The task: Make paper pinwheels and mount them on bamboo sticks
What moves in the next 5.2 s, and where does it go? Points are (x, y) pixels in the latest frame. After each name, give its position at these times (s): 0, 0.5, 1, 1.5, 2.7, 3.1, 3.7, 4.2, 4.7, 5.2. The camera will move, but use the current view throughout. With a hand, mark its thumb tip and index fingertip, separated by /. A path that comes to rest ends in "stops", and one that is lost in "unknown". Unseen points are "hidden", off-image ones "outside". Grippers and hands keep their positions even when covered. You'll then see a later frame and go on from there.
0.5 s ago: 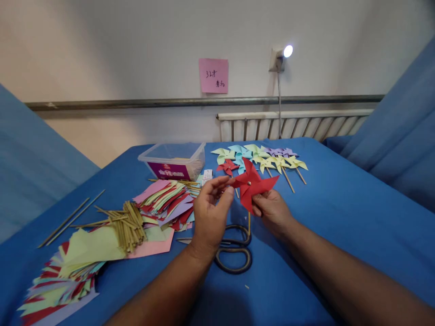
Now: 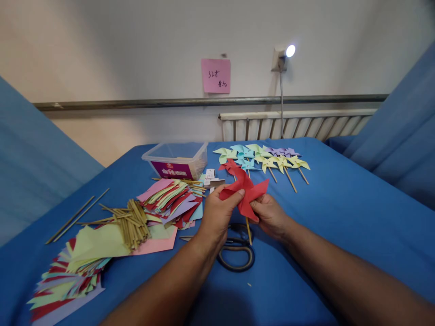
bamboo stick: (249, 230) (248, 228) (237, 226) (237, 234) hidden hidden (232, 221) (232, 223) hidden hidden
right hand: (242, 200)/(246, 208) (242, 202)/(242, 204) (243, 199)/(245, 196) (244, 199)/(247, 193) (261, 182)/(259, 176) (251, 194)/(243, 187) (255, 188)/(255, 194) (258, 187)/(258, 194) (257, 185)/(256, 190) (254, 196)/(245, 192)

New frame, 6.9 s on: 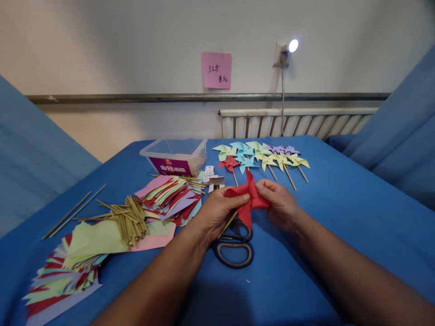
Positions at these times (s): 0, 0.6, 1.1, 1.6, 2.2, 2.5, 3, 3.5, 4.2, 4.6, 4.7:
red paper pinwheel: (249, 197) (253, 206) (254, 205) (254, 207) (255, 210) (254, 208) (254, 208) (252, 205) (246, 196) stops
left hand: (254, 197)/(251, 191) (257, 205)/(257, 197) (259, 206)/(257, 198) (260, 208)/(257, 201) (262, 211)/(256, 205) (259, 210)/(255, 201) (258, 209)/(253, 200) (257, 206)/(251, 198) (249, 197)/(247, 193) (249, 193)/(245, 187) (249, 193)/(243, 187)
right hand: (256, 185)/(257, 192) (256, 190)/(252, 193) (258, 189)/(254, 194) (255, 194)/(254, 196) (258, 191)/(256, 197) (259, 189)/(255, 197) (256, 197)/(252, 195) (255, 196)/(252, 194) (253, 196)/(252, 189) (259, 184)/(253, 187) (256, 186)/(253, 187)

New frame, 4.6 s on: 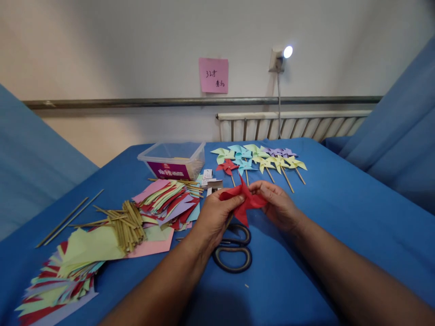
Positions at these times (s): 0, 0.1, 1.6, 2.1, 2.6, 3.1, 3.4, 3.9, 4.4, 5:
red paper pinwheel: (245, 199) (244, 199) (235, 190) (245, 195) (247, 199) (238, 194) (239, 195) (241, 195) (239, 192) (237, 190)
bamboo stick: hidden hidden (232, 222) (244, 227) (240, 232) (238, 227) (241, 228) (243, 228) (242, 223) (240, 222)
left hand: (247, 196)/(243, 190) (247, 196)/(242, 191) (239, 192)/(234, 187) (240, 188)/(241, 193) (248, 197)/(240, 200) (236, 193)/(233, 188) (238, 194)/(235, 189) (239, 195)/(235, 194) (236, 193)/(234, 188) (236, 192)/(234, 188)
right hand: (257, 188)/(251, 190) (254, 190)/(251, 190) (242, 204)/(241, 191) (246, 193)/(246, 191) (244, 198)/(246, 197) (235, 214)/(240, 195) (236, 209)/(243, 195) (237, 205)/(243, 194) (240, 202)/(245, 194) (242, 197)/(247, 196)

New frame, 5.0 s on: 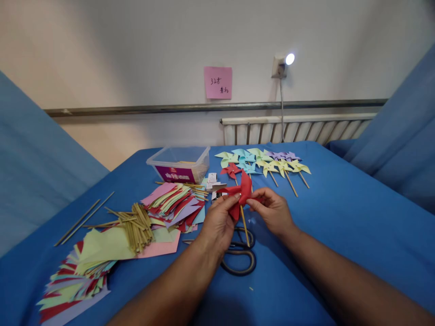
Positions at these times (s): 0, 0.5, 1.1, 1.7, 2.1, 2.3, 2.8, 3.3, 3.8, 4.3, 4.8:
bamboo stick: (245, 225) (242, 226) (239, 225) (237, 227) (240, 230) (246, 231) (241, 230) (235, 231) (229, 234) (231, 227) (232, 226)
left hand: (241, 195)/(239, 192) (239, 196)/(237, 192) (239, 194)/(236, 193) (239, 194)/(237, 193) (240, 196)/(236, 190) (244, 200)/(241, 194) (240, 198)/(239, 192) (239, 194)/(235, 192) (245, 198)/(239, 195) (241, 198)/(239, 193) (249, 199)/(244, 201)
right hand: (247, 200)/(251, 199) (245, 204)/(248, 199) (250, 197)/(251, 199) (253, 194)/(253, 200) (243, 208)/(250, 195) (244, 205)/(251, 198) (247, 202)/(250, 199) (259, 189)/(256, 199) (252, 195)/(251, 196) (262, 185)/(253, 190) (253, 196)/(251, 195)

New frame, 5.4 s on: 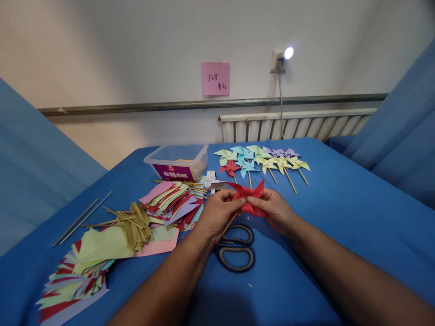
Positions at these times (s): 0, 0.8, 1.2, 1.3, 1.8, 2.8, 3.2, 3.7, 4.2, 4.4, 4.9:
red paper pinwheel: (248, 198) (248, 198) (249, 195) (248, 197) (247, 198) (240, 192) stops
left hand: (252, 200)/(242, 201) (248, 202)/(239, 193) (249, 199)/(240, 191) (250, 198)/(241, 197) (251, 202)/(241, 204) (245, 198)/(240, 201) (247, 198)/(243, 203) (247, 200)/(242, 206) (247, 198)/(240, 205) (247, 199)/(239, 206) (239, 196)/(234, 202)
right hand: (248, 198)/(244, 195) (248, 198)/(246, 195) (249, 196)/(247, 193) (249, 197)/(246, 195) (248, 199)/(246, 196) (247, 199)/(245, 201) (246, 201)/(246, 204) (248, 203)/(248, 204) (248, 202)/(246, 203) (247, 203)/(246, 205) (253, 201)/(249, 199)

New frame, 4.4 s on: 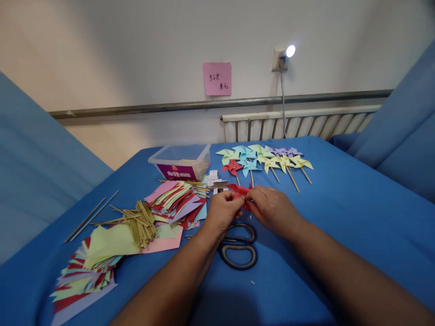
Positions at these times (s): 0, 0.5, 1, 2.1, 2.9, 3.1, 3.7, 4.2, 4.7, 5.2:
red paper pinwheel: (241, 192) (241, 192) (235, 191) (245, 190) (248, 190) (247, 190) (249, 195) (254, 186) (254, 185) (246, 191)
bamboo stick: hidden hidden (222, 222) (230, 226) (236, 221) hidden hidden hidden hidden hidden
left hand: (249, 197)/(241, 204) (241, 195)/(237, 200) (236, 190)/(231, 195) (245, 192)/(241, 196) (251, 192)/(247, 197) (252, 195)/(245, 200) (253, 197)/(246, 203) (247, 203)/(246, 199) (254, 196)/(249, 189) (247, 192)/(244, 190)
right hand: (249, 201)/(249, 203) (256, 200)/(251, 197) (255, 198)/(252, 198) (251, 200)/(251, 200) (249, 195)/(254, 200) (247, 196)/(254, 200) (247, 195)/(253, 186) (257, 185)/(260, 183) (257, 184)/(260, 181) (249, 190)/(253, 186)

